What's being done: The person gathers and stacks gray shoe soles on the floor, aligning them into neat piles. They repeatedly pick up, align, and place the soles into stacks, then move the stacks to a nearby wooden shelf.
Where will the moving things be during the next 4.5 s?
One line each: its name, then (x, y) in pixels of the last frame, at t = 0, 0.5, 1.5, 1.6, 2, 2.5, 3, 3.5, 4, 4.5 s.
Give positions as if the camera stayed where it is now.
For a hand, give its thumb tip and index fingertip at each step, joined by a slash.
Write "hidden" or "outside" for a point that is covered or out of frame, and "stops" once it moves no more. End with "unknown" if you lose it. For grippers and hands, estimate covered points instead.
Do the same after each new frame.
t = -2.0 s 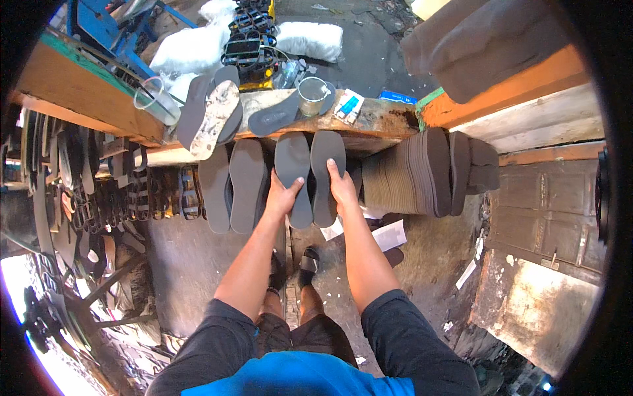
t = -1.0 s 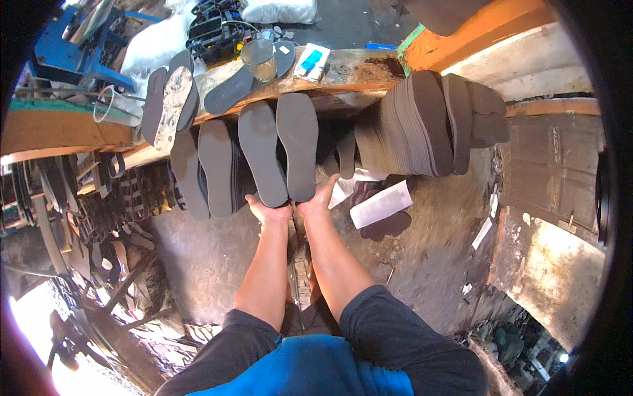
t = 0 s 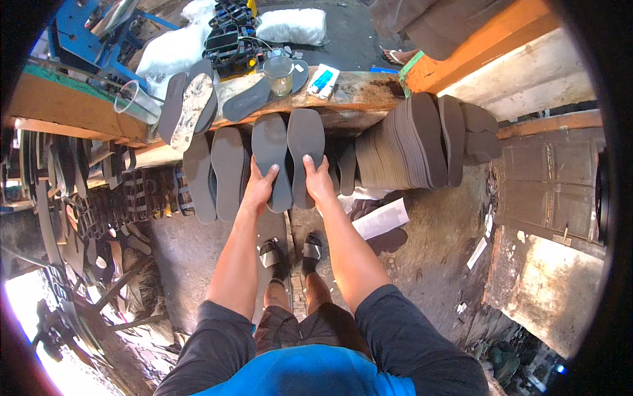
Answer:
left hand: (276, 164)/(262, 152) (242, 262)/(232, 251) (332, 206)/(328, 204) (332, 203)/(327, 203) (328, 204)/(319, 205) (330, 188)/(322, 184) (331, 199)/(323, 186) (325, 195)/(313, 188) (270, 339)/(259, 337) (232, 373)/(226, 371)
right hand: (307, 154)/(324, 155) (369, 233)/(373, 230) (343, 206)/(344, 205) (343, 202)/(343, 199) (347, 210)/(352, 208) (344, 179)/(342, 183) (344, 174)/(345, 173) (343, 177)/(347, 175) (394, 270)/(401, 263) (315, 306)/(326, 304)

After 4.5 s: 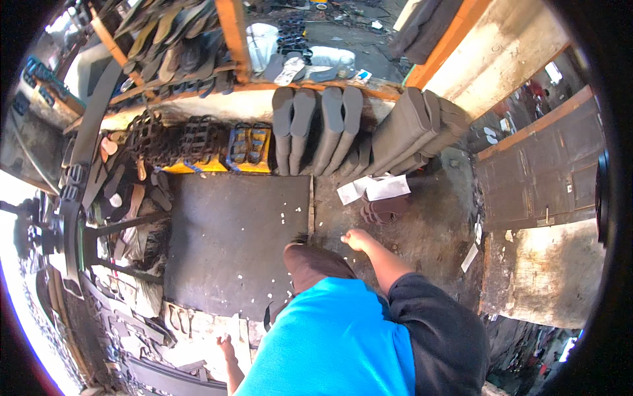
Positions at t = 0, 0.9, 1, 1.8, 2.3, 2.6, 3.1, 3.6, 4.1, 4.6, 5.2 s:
pair of metal sole cutting dies: (73, 180) (73, 180) (71, 183) (133, 186) (250, 149) (247, 149) (247, 143) (247, 143) hidden hidden hidden
metal sole cutting die: hidden hidden hidden (191, 135) (191, 135) (191, 135) (191, 140) (139, 196) (74, 193) (52, 206) (73, 276)
metal sole cutting die: hidden hidden hidden (206, 135) (206, 135) (206, 135) (207, 138) (153, 182) (74, 176) (76, 182) (76, 182)
long dark gray rubber sheet: (85, 144) (85, 144) (85, 144) (85, 144) (85, 144) (85, 144) (85, 144) (85, 144) (90, 166) (98, 193) (109, 200)
left hand: (229, 335)/(220, 336) (201, 337)/(198, 342) (187, 339)/(184, 344) (124, 303)/(121, 295) (156, 309)/(156, 309) (159, 306)/(163, 308) (162, 284)/(157, 284) (90, 284)/(86, 291) (88, 266)/(92, 273) (89, 277)/(92, 279) (86, 279)/(88, 276)
right hand: (341, 239)/(349, 242) (88, 197)/(90, 186) (80, 192)/(81, 178) (139, 195)/(146, 184) (262, 153)/(256, 146) (256, 145)/(252, 140) (202, 148)/(209, 147) (159, 192)/(159, 189) (78, 186)/(79, 180) (64, 210)/(65, 202) (86, 281)/(82, 273)

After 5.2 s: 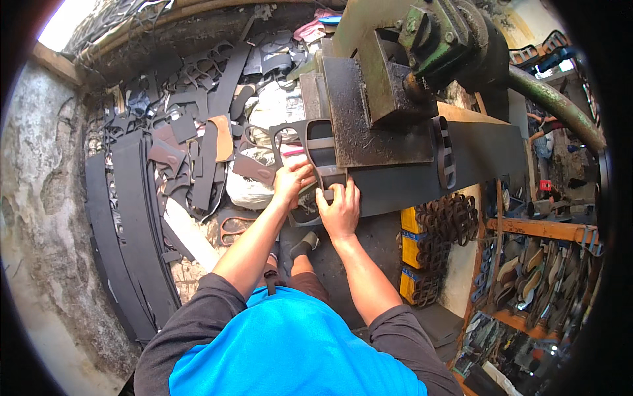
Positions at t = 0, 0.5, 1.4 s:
metal sole cutting die: (323, 158) (330, 171) hidden
long dark gray rubber sheet: (405, 176) (397, 174) (432, 134)
left hand: (308, 166)/(309, 161) (314, 167)/(309, 152) (277, 119)/(266, 112)
right hand: (319, 193)/(334, 186) (332, 220)/(356, 197) (376, 169)/(393, 160)

